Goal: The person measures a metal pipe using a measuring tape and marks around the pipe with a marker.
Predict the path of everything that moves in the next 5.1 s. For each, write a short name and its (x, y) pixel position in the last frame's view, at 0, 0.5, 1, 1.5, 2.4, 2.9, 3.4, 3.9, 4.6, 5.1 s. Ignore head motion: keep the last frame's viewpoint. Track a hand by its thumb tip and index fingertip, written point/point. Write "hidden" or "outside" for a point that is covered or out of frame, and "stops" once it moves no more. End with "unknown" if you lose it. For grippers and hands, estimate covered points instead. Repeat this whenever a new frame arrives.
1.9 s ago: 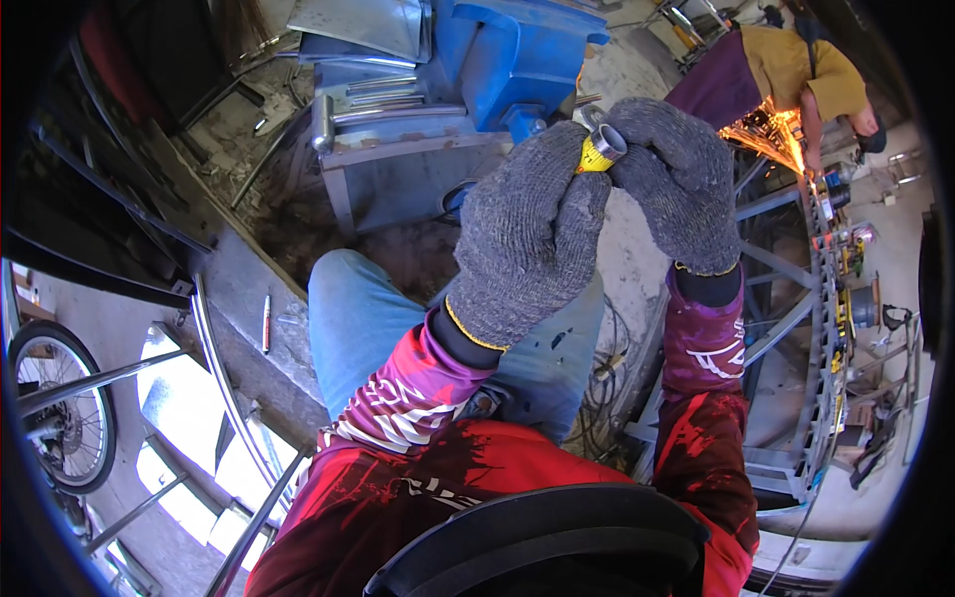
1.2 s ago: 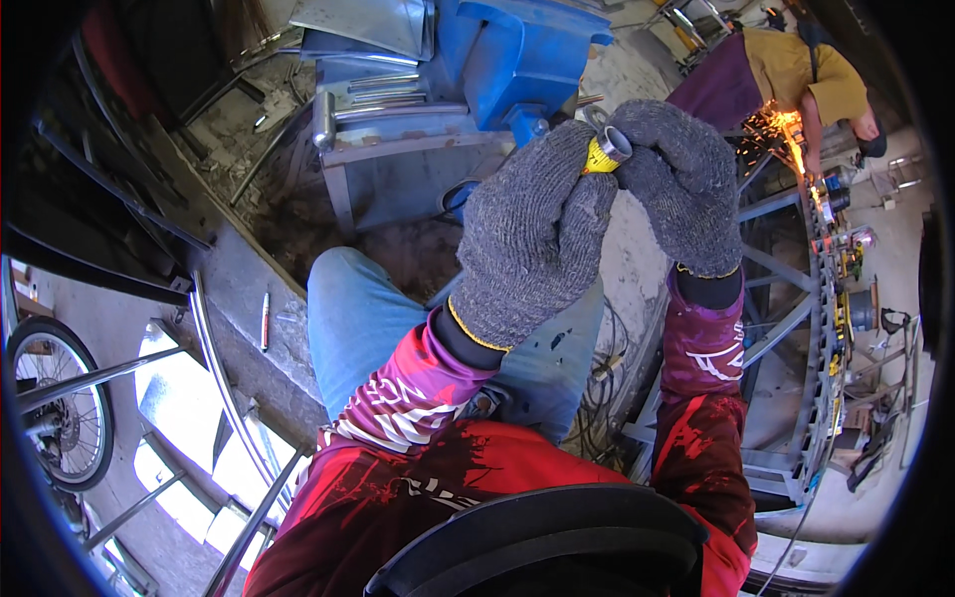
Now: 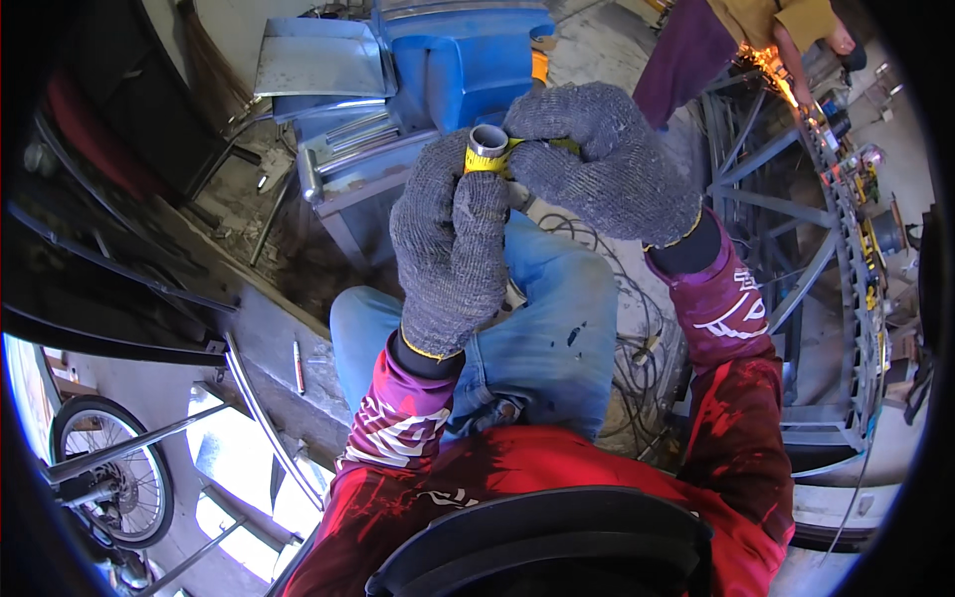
shiny metal pipe: (486, 151) (478, 152) (481, 152) (486, 158) (503, 161) (539, 254) (539, 263) (514, 266) (494, 248) (525, 252)
yellow measuring tape: (486, 161) (479, 165) (481, 163) (486, 169) (501, 174) (590, 183) (604, 174) (532, 195) (516, 166) (583, 185)
white and red marker pen: (298, 366) (298, 366) (298, 366) (298, 366) (298, 366) (298, 366) (293, 361) (289, 357) (282, 289) (402, 306)
left hand: (486, 171)/(489, 144) (480, 166)/(487, 147) (481, 168)/(486, 155) (486, 171)/(491, 155) (506, 198)/(505, 162) (556, 290)/(538, 230) (302, 340)/(300, 330) (289, 368)/(283, 373) (323, 306)/(283, 265) (457, 335)/(432, 260)
right hand: (515, 165)/(514, 135) (505, 183)/(507, 159) (512, 178)/(522, 160) (511, 179)/(516, 155) (528, 184)/(540, 171) (617, 191)/(604, 160) (622, 180)/(624, 166) (547, 202)/(560, 189) (532, 180)/(553, 168) (599, 196)/(597, 164)

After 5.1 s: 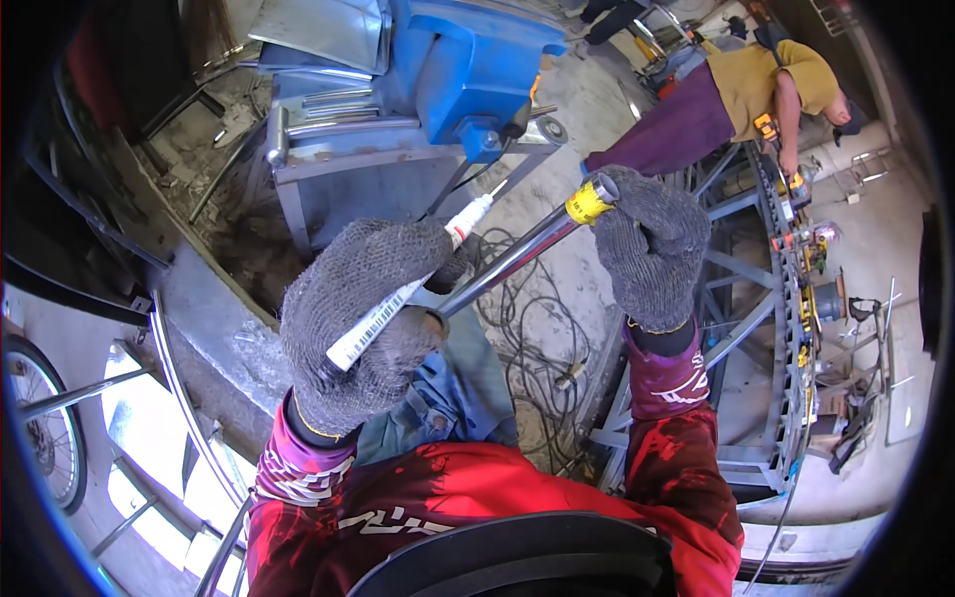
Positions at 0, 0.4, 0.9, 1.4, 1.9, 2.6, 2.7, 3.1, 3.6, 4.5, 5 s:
shiny metal pipe: (516, 257) (499, 248) (495, 250) (517, 160) (516, 161) (478, 263) (476, 265) (474, 251) (463, 262) (470, 268) (488, 276)
yellow measuring tape: (588, 203) (541, 184) (516, 183) (511, 182) (510, 181) (503, 188) (503, 187) (491, 179) (486, 183) (511, 196) (534, 215)
white and red marker pen: (410, 287) (436, 296) (477, 323) (496, 335) (484, 330) (429, 333) (430, 329) (448, 332) (416, 294) (383, 253) (384, 261)
left hand: (465, 328)/(441, 243) (519, 285)/(455, 238) (514, 293)/(474, 262) (523, 295)/(498, 270) (499, 285)/(484, 254) (452, 272)/(404, 250) (454, 271)/(401, 245) (489, 275)/(433, 243) (464, 245)/(413, 216) (453, 221)/(423, 201) (425, 236)/(397, 203)
right hand: (597, 217)/(610, 186) (551, 200)/(584, 204) (525, 207)/(551, 194) (515, 202)/(533, 177) (517, 201)/(531, 183) (515, 199)/(542, 195) (511, 203)/(541, 197) (499, 207)/(517, 182) (499, 211)/(495, 165) (521, 220)/(549, 201) (549, 234)/(564, 205)

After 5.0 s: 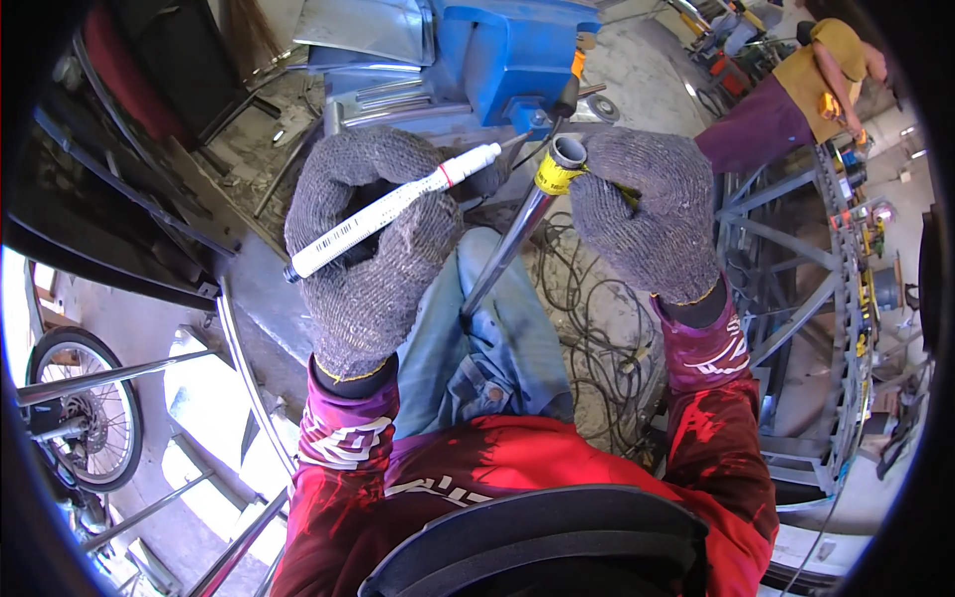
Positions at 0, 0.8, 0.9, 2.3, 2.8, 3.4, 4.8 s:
shiny metal pipe: (516, 236) (547, 238) (546, 240) (539, 247) (551, 239) (548, 245) (541, 257)
yellow measuring tape: (557, 176) (588, 200) (587, 200) (587, 207) (586, 210) (587, 213) (592, 223)
white and red marker pen: (394, 207) (433, 188) (432, 189) (424, 175) (431, 192) (431, 191) (437, 159)
left hand: (442, 193)/(418, 168) (504, 209)/(473, 159) (516, 208)/(487, 158) (510, 190)/(481, 150) (526, 225)/(497, 161) (514, 209)/(486, 166) (499, 180)/(494, 149)
right hand: (573, 193)/(584, 164) (599, 219)/(613, 189) (598, 217)/(609, 183) (613, 215)/(606, 184) (608, 218)/(599, 185) (609, 216)/(602, 191) (606, 237)/(605, 200)

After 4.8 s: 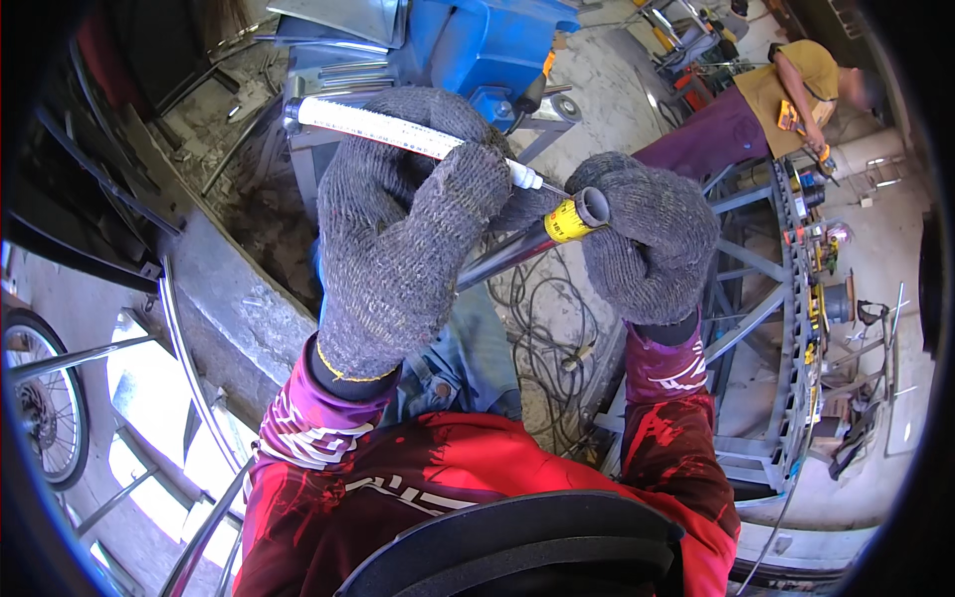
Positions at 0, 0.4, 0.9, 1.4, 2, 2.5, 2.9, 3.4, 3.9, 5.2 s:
shiny metal pipe: (510, 254) (503, 254) (544, 200) (536, 196) (562, 195) (656, 252) (728, 299) (749, 326) (745, 356) (728, 361)
yellow measuring tape: (567, 222) (554, 223) (534, 206) (531, 201) (554, 198) (709, 243) (790, 277) (800, 313) (794, 332) (782, 347)
white and red marker pen: (415, 139) (384, 145) (509, 228) (502, 254) (542, 247) (635, 308) (684, 148) (749, 224) (762, 225) (796, 200)
left hand: (482, 168)/(477, 135) (468, 182)/(460, 150) (548, 243)/(546, 183) (538, 225)/(535, 178) (571, 232)/(570, 183) (688, 264)/(689, 205) (824, 117)/(674, 91) (787, 309)/(774, 238) (768, 319)/(798, 247) (795, 313)/(822, 218)
right hand: (578, 237)/(586, 200) (585, 227)/(579, 198) (556, 221)/(570, 193) (565, 220)/(574, 181) (572, 215)/(586, 174) (722, 230)/(708, 201) (814, 266)/(788, 251) (829, 302)/(790, 280) (815, 298)/(783, 282) (792, 330)/(778, 298)

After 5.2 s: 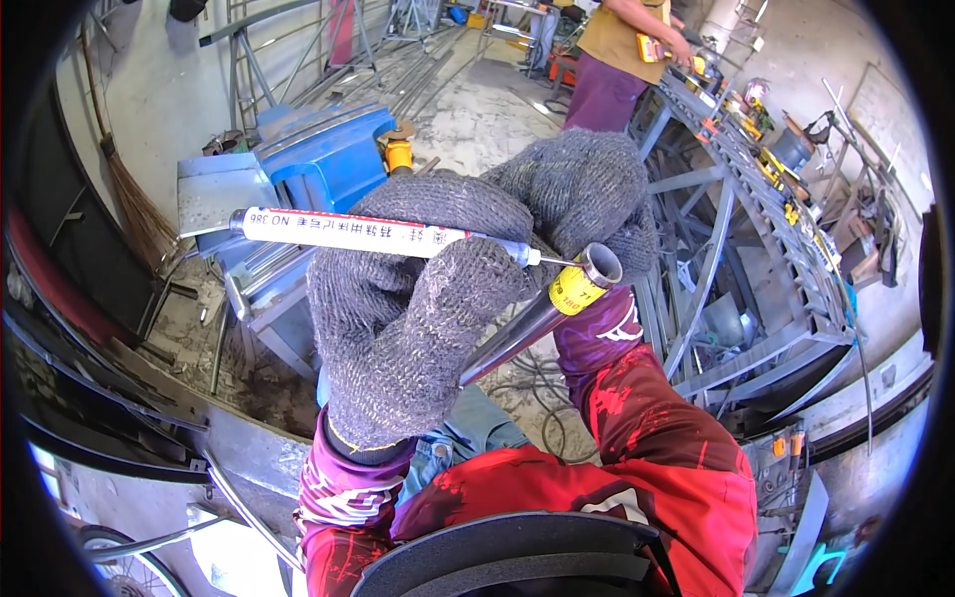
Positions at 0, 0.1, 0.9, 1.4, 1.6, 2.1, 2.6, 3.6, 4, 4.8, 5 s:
shiny metal pipe: (515, 334) (516, 333) (514, 332) (426, 299) (360, 310) (344, 426) (364, 445) (303, 335) (306, 328) stops
yellow measuring tape: (576, 288) (577, 287) (574, 287) (455, 231) (355, 230) (343, 425) (362, 438) (307, 339) stops
white and red marker pen: (388, 236) (391, 232) (385, 222) (251, 297) (252, 336) (239, 464) (241, 446) (322, 445) (329, 433) stops
left hand: (479, 283)/(446, 208) (478, 275)/(449, 205) (480, 258)/(460, 197) (313, 262)/(303, 212) (286, 296)/(272, 270) (253, 430)/(243, 416) (260, 422)/(253, 404) (348, 395)/(301, 374) (347, 381)/(298, 354) (344, 375)/(303, 345) (344, 375)/(301, 346)
right hand: (564, 272)/(548, 253) (557, 269)/(543, 251) (569, 269)/(549, 244) (471, 222)/(468, 195) (372, 231)/(373, 217) (387, 442)/(360, 425) (410, 449)/(378, 439) (319, 351)/(325, 332) (322, 348)/(325, 328) stops

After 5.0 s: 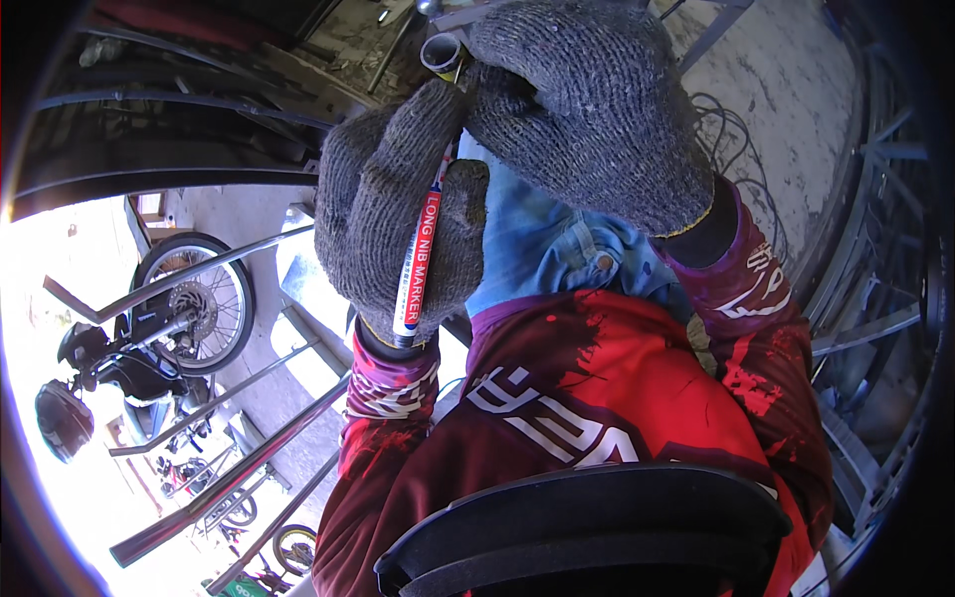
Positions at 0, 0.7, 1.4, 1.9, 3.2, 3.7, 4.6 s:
shiny metal pipe: (445, 60) (454, 23) (391, 13) (401, 39) (499, 63) (510, 64) (563, 61)
yellow measuring tape: (451, 73) (458, 25) outside outside outside outside outside
white and red marker pen: (424, 242) (438, 149) (451, 137) (426, 159) (448, 144) (440, 151) (478, 147)
left hand: (492, 160)/(433, 91) (485, 103)/(454, 76) (504, 116)/(486, 75) (502, 124)/(504, 91) (515, 122)/(513, 99) (490, 104)/(532, 99) (535, 106)/(561, 116)
right hand: (470, 104)/(482, 66) (476, 52)/outside outside outside outside outside outside

